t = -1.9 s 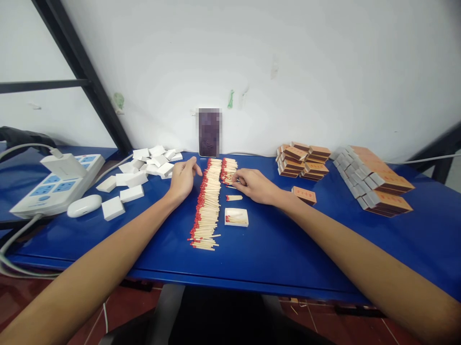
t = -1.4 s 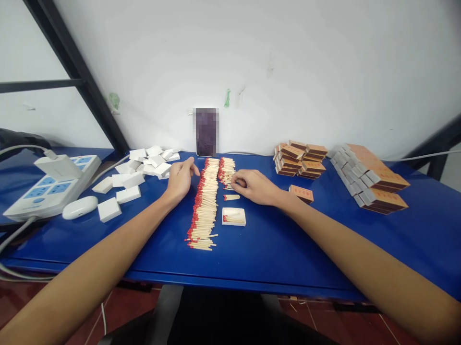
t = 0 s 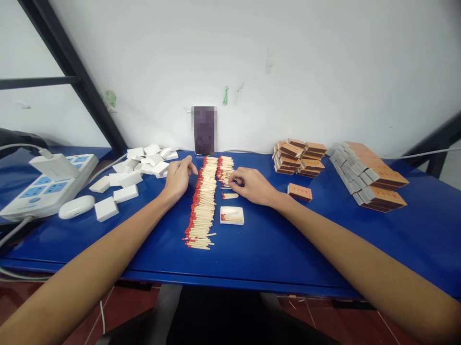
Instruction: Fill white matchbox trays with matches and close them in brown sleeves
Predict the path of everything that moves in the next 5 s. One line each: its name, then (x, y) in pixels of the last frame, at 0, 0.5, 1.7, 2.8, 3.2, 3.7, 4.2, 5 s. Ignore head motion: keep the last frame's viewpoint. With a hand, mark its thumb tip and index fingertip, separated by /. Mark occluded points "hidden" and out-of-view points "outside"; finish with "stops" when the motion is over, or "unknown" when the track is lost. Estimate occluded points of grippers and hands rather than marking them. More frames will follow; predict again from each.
left hand: (190, 155)/(195, 174) (190, 156)/(195, 174) (191, 156)/(195, 174) (197, 161)/(195, 176) stops

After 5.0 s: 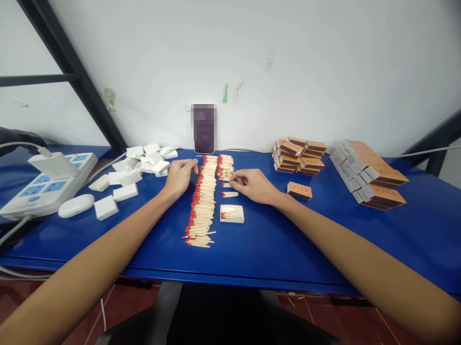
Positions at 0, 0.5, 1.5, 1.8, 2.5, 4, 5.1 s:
white matchbox tray with matches: (232, 214) (232, 214) (232, 214) (232, 214) (231, 214) (232, 204) (231, 207)
small bunch of red-tipped matches: (230, 195) (230, 195) (230, 195) (230, 195) (230, 194) (237, 189) (230, 201)
few red-tipped matches: (228, 185) (228, 185) (229, 187) (228, 189) (230, 193) (237, 189) (230, 201)
left hand: (197, 160)/(196, 174) (197, 160)/(196, 174) (198, 160)/(196, 174) (197, 160)/(196, 175) (230, 225)/(223, 210) (230, 211)/(224, 196) (232, 215)/(220, 205)
right hand: (232, 183)/(231, 187) (232, 184)/(229, 186) (231, 187)/(228, 189) (231, 188)/(230, 192) (228, 194)/(230, 195) (235, 190)/(235, 192) (228, 206)/(229, 209)

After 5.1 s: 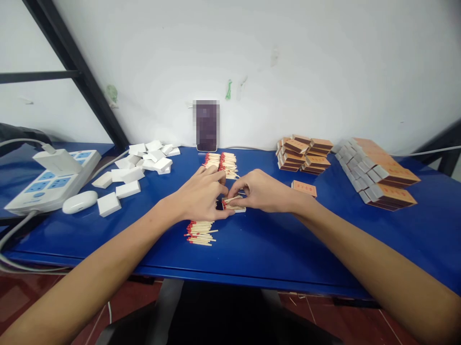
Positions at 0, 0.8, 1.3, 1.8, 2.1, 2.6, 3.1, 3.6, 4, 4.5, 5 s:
left hand: (235, 213)/(222, 203) (234, 212)/(225, 201) (228, 204)/(225, 189) (233, 208)/(225, 194) (234, 214)/(224, 202) (235, 216)/(225, 202) (232, 192)/(223, 191) (212, 167)/(204, 178) stops
right hand: (230, 204)/(231, 207) (237, 200)/(235, 204) (242, 190)/(243, 192) (244, 194)/(247, 196) (246, 192)/(246, 195) (237, 197)/(240, 203) (233, 179)/(233, 179) (237, 173)/(237, 176) (237, 175)/(237, 178) (238, 175)/(234, 173) (244, 168)/(236, 165)

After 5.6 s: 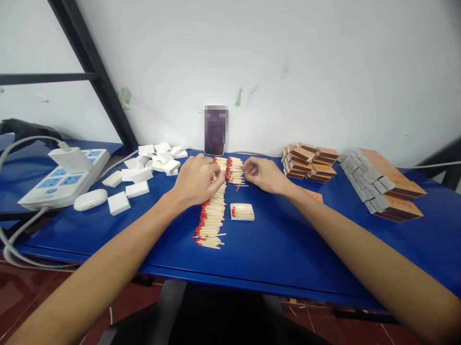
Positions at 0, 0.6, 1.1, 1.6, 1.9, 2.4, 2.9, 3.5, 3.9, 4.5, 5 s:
right hand: (248, 177)/(244, 172) (249, 177)/(245, 174) (239, 185)/(238, 189) (245, 187)/(243, 190) (243, 186)/(240, 186) (243, 187)/(239, 189) (239, 185)/(236, 187) (240, 184)/(236, 185) (241, 185)/(236, 186) (240, 185)/(237, 187) (240, 185)/(240, 188)

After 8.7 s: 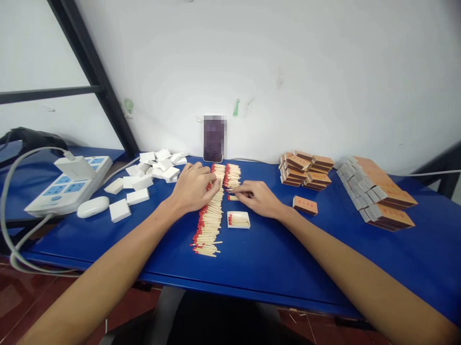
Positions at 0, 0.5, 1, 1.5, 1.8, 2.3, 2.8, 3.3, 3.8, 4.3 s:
left hand: (220, 180)/(211, 188) (216, 178)/(206, 187) (214, 176)/(204, 188) (216, 175)/(206, 188) (216, 175)/(206, 188) (214, 175)/(204, 188) (212, 173)/(203, 186) (210, 172)/(204, 185) (209, 172)/(205, 186) (206, 171)/(203, 186)
right hand: (237, 194)/(230, 196) (236, 194)/(227, 192) (238, 191)/(230, 194) (237, 194)/(229, 195) (237, 194)/(229, 194) (240, 186)/(233, 185) (237, 186)/(236, 189) (239, 189)/(237, 191) stops

